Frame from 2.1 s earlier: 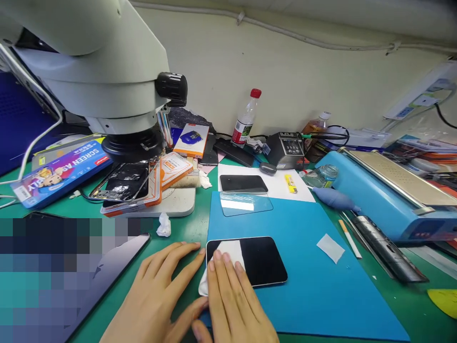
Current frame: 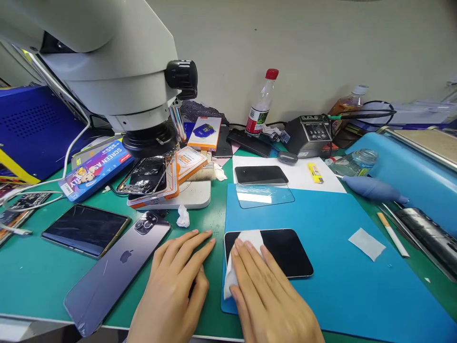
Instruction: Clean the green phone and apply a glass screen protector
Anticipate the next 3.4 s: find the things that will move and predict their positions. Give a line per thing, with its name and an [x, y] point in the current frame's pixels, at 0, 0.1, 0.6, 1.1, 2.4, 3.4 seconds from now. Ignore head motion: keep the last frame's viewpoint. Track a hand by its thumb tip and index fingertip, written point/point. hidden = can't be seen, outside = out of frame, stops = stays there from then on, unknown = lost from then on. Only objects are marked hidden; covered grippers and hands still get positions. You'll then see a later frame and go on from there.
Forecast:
white cleaning wipe: [242, 257] [236, 242] [230, 254] [277, 280] [233, 248] [386, 340]
right hand: [232, 282]/[226, 250] [233, 276]/[226, 244] [264, 283]/[265, 243] [276, 296]/[270, 264] [218, 281]/[225, 245] [397, 309]/[371, 295]

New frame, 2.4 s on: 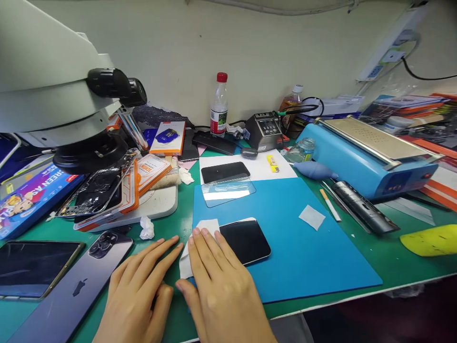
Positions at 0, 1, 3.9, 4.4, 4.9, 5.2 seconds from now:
white cleaning wipe: [199, 247] [315, 292] [304, 250] [304, 250] [296, 242] [291, 237]
yellow squeeze bottle: [431, 241] [431, 241] hidden hidden [411, 243] [411, 243]
right hand: [180, 283]/[187, 246] [319, 265]/[302, 259] unknown

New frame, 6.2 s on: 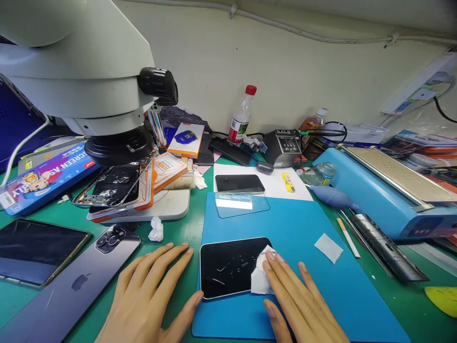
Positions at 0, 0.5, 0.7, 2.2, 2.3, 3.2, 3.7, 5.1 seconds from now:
white cleaning wipe: [267, 276] [263, 271] [249, 273] [250, 281] [250, 257] [237, 277] [223, 285] [223, 292]
left hand: [193, 285]/[193, 251] [193, 284]/[194, 253] [190, 286]/[192, 254] [185, 283]/[193, 253] [185, 282]/[193, 252] [184, 279]/[193, 251] [167, 283]/[191, 251] [162, 283]/[187, 248]

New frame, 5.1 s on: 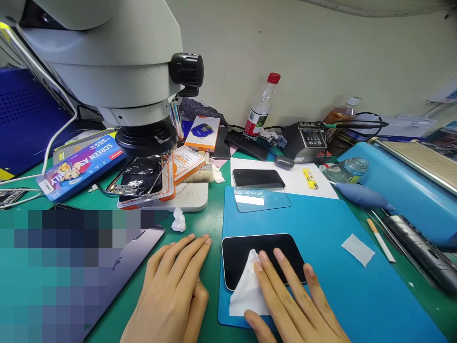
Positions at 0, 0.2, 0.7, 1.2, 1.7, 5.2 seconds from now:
white cleaning wipe: [248, 288] [234, 287] [219, 300] [271, 250] [293, 277] [234, 261]
right hand: [246, 304]/[253, 261] [234, 302]/[239, 264] [224, 315]/[220, 267] [267, 271]/[279, 233] [295, 313]/[301, 263] [245, 261]/[229, 254]

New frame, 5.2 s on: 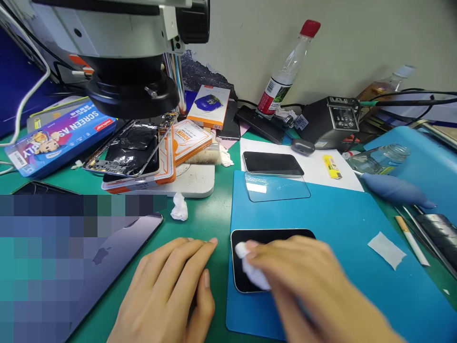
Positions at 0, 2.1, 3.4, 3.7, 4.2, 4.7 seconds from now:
glass screen protector: [277, 188] [277, 188] [280, 178] [277, 181] [271, 188] [283, 196]
left hand: [196, 267]/[214, 243] [225, 241]/[225, 212] [245, 171]/[240, 158] [240, 179]/[238, 164] [238, 176]/[244, 166] [238, 185]/[247, 173]
right hand: [267, 267]/[247, 257] [347, 186]/[333, 173] [381, 193]/[331, 160] [388, 200]/[334, 165] [388, 209]/[336, 171] [377, 233]/[367, 155]

